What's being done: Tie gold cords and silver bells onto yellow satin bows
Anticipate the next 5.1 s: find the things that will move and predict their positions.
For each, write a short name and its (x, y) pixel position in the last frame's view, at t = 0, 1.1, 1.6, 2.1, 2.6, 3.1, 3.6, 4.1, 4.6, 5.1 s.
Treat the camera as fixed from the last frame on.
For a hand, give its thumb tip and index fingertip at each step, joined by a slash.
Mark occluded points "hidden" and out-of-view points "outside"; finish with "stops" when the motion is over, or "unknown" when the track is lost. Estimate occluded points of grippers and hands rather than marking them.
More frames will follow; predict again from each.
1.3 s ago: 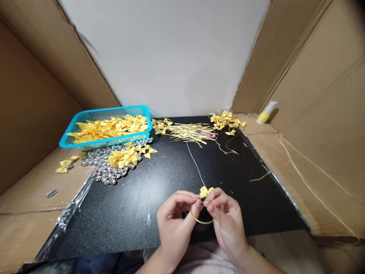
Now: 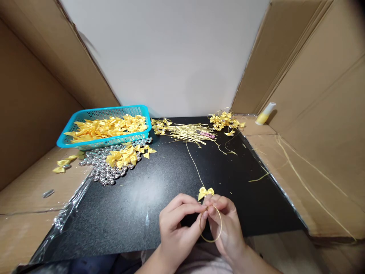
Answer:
short gold cord loop: (213, 240) (206, 229) (207, 231) (219, 222) (211, 212) (217, 208) stops
left hand: (206, 212)/(207, 211) (202, 208)/(200, 214) (202, 209)/(199, 215) (200, 205)/(201, 202) (205, 193)/(202, 189) (210, 190)/(211, 197) stops
right hand: (211, 211)/(216, 213) (209, 208)/(206, 211) (207, 209)/(204, 214) (217, 202)/(216, 208) (214, 197)/(211, 201) (213, 192)/(213, 198) (214, 191)/(212, 196) (217, 190)/(215, 196) stops

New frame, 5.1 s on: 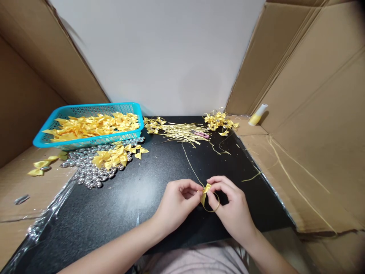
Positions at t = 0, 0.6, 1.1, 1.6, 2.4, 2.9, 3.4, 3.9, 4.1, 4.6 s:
yellow satin bow with silver bell: (205, 192) (204, 191) (204, 191) (201, 190) (198, 194) (192, 185) (184, 172) (192, 176) (186, 167) (184, 164)
short gold cord loop: (211, 211) (209, 210) (207, 210) (202, 205) (201, 194) (189, 185) (180, 174) (185, 179) (179, 171) (172, 165)
long thin yellow thread: (191, 166) (191, 166) (191, 166) (189, 164) (187, 165) (197, 192) (216, 180) (199, 200) (201, 217) (210, 180)
left hand: (205, 193)/(205, 196) (207, 196)/(202, 192) (209, 199)/(204, 199) (204, 193)/(201, 195) (198, 196)/(201, 203) (193, 185)/(192, 188) (188, 171)/(184, 175) (194, 174)/(190, 178) (188, 169)/(186, 171) (185, 166)/(181, 167)
right hand: (210, 191)/(210, 197) (210, 191)/(210, 199) (210, 194)/(211, 201) (209, 195)/(212, 204) (203, 190)/(201, 198) (210, 193)/(211, 205) (290, 191)/(285, 202) (216, 219)/(218, 229) outside (228, 188)/(232, 195)

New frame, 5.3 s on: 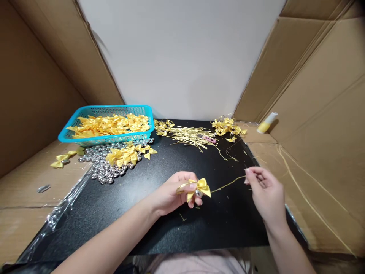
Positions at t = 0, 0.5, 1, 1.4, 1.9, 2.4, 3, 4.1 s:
yellow satin bow with silver bell: (200, 188) (204, 187) (204, 188) (204, 188) (205, 188) (205, 188) (204, 193) (203, 195)
short gold cord loop: (185, 186) (193, 186) (193, 187) (194, 187) (196, 189) (195, 190) (192, 198) (196, 197)
long thin yellow thread: (228, 184) (209, 198) (209, 199) (209, 199) (209, 199) (208, 199) hidden hidden
left hand: (201, 188)/(194, 189) (206, 184)/(199, 191) (207, 186)/(202, 192) (207, 186)/(202, 192) (207, 187)/(202, 193) (208, 189)/(201, 193) (208, 193)/(199, 189) (209, 197)/(208, 194)
right hand: (247, 171)/(247, 174) (213, 192)/(211, 200) (214, 193)/(212, 200) (215, 193)/(214, 200) (214, 192)/(213, 201) (215, 193)/(213, 202) (215, 195)/(215, 206) (212, 195)/(214, 204)

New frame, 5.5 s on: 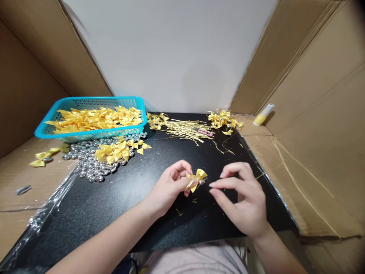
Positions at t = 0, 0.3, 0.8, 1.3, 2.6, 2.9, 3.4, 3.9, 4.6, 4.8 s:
yellow satin bow with silver bell: (197, 180) (197, 181) (193, 183) (194, 183) (193, 176) (194, 180) (195, 184) (195, 186) (197, 188) (199, 188)
short gold cord loop: (189, 185) (192, 178) hidden hidden (186, 180) (187, 182) (188, 187) hidden hidden hidden
long thin yellow thread: hidden hidden hidden hidden (222, 167) (228, 164) (232, 165) (246, 184) (234, 178) (231, 185)
left hand: (203, 180)/(190, 177) (203, 182)/(188, 176) (201, 182)/(185, 176) (202, 183)/(185, 177) (196, 178)/(198, 175) (196, 180)/(199, 176) (198, 185)/(201, 183) (201, 185)/(203, 186) (188, 194)/(202, 190) (201, 192)/(204, 190)
right hand: (212, 184)/(210, 185) (204, 178)/(200, 178) (202, 178)/(199, 181) (201, 178)/(199, 182) (265, 159)/(269, 154) (276, 154)/(281, 149) (293, 152)/(299, 147) (344, 193)/outside (271, 168)/(275, 164) (263, 172)/(259, 173)

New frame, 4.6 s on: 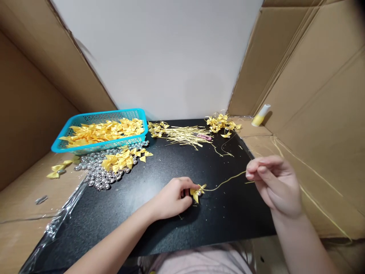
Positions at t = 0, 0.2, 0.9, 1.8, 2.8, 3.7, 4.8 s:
left hand: (189, 198)/(202, 194) (201, 196)/(204, 194) (205, 195)/(205, 190) (204, 197)/(204, 189) (200, 190)/(199, 183) (198, 195)/(201, 198) (201, 193)/(196, 196)
right hand: (259, 168)/(263, 164) (253, 173)/(251, 173) (209, 195)/(206, 200) (209, 194)/(208, 201) (209, 189)/(207, 193) (211, 189)/(210, 194) (208, 192)/(207, 198)

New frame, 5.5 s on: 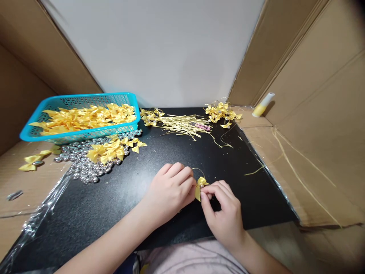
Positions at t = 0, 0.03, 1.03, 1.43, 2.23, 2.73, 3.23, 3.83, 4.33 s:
long thin yellow thread: hidden hidden hidden (205, 201) (201, 198) (199, 199) (197, 201) (205, 170) (204, 163)
left hand: (193, 181)/(191, 187) (193, 182)/(191, 187) (196, 184)/(195, 190) (198, 187)/(199, 194) (195, 181)/(196, 188) (197, 185)/(198, 190) (196, 184)/(194, 188) (195, 183)/(191, 188) (194, 183)/(189, 187)
right hand: (206, 193)/(203, 201) (206, 192)/(203, 201) (209, 198)/(204, 201) (211, 200)/(205, 207) (207, 199)/(209, 200) (202, 190)/(206, 201) (203, 179)/(200, 179) (208, 164)/(207, 171) (217, 137)/(218, 138)

